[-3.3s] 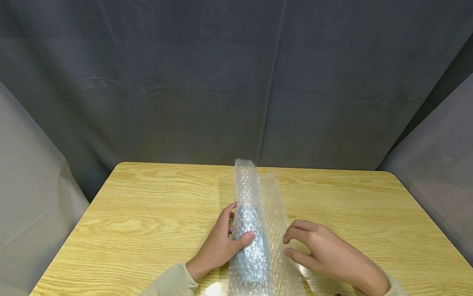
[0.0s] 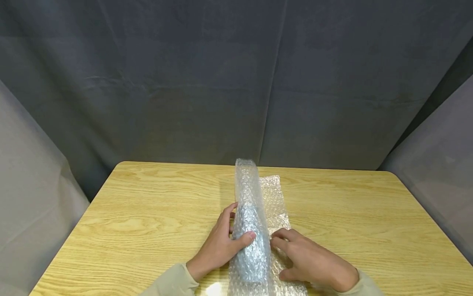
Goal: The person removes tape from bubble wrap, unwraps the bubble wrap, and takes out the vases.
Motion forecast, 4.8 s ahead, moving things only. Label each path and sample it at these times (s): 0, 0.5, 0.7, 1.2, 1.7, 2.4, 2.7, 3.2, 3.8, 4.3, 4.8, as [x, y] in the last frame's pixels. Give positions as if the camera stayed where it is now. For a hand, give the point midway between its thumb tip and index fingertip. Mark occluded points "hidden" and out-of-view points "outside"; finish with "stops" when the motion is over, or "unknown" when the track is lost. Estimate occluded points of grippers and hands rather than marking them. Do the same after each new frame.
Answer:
left hand: [252, 214] [252, 213] [252, 213] [252, 213] [251, 213] [252, 212] [252, 212] [254, 214] [272, 228] [273, 234] unknown

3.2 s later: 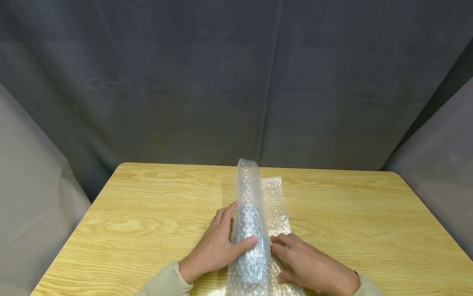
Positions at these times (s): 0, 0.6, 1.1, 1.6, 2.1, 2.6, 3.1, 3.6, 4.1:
light blue ceramic vase: [251, 246] [251, 246] [251, 246] [250, 246] [249, 247] [247, 248] [244, 248] [241, 248] [239, 248]
left hand: [253, 215] [270, 231] [272, 236] unknown

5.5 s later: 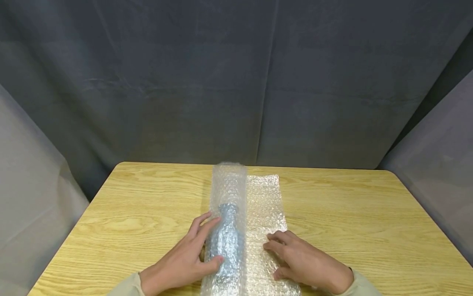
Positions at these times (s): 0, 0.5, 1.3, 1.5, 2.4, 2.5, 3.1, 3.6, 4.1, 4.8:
light blue ceramic vase: [225, 244] [225, 244] [222, 244] [221, 244] [218, 243] [218, 243] [215, 242] [213, 243] stops
left hand: [231, 233] [232, 229] [240, 231] [239, 230] [232, 230] [231, 230] [228, 229] [227, 229] [224, 227] [222, 225]

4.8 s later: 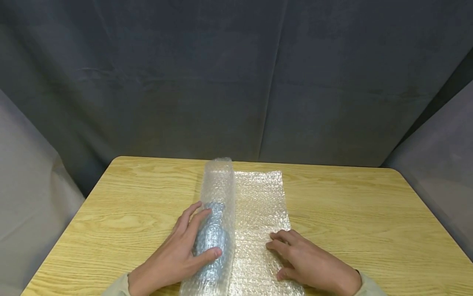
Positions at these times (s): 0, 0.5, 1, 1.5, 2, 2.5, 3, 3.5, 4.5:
left hand: [224, 225] [232, 233] [234, 235] [232, 234] [230, 234] [228, 233] [224, 231] [220, 230] [212, 230]

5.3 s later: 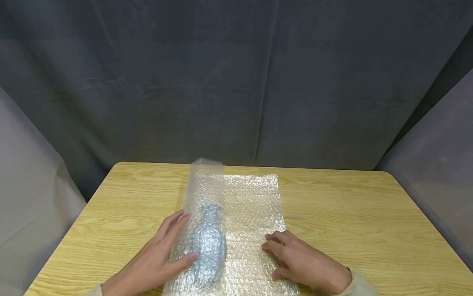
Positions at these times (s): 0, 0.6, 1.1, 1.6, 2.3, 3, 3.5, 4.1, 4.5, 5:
left hand: [203, 230] [199, 229] [198, 230] [195, 230] [202, 228] [202, 229] [199, 227] [199, 227] [197, 227] [193, 223]

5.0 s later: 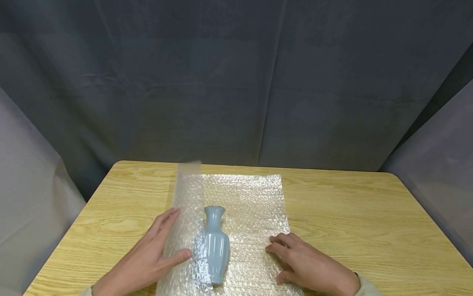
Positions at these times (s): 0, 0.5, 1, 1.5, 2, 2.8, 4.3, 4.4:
left hand: [196, 225] [195, 226] [195, 227] [194, 227] [192, 225] [190, 226] [182, 229] [182, 229]

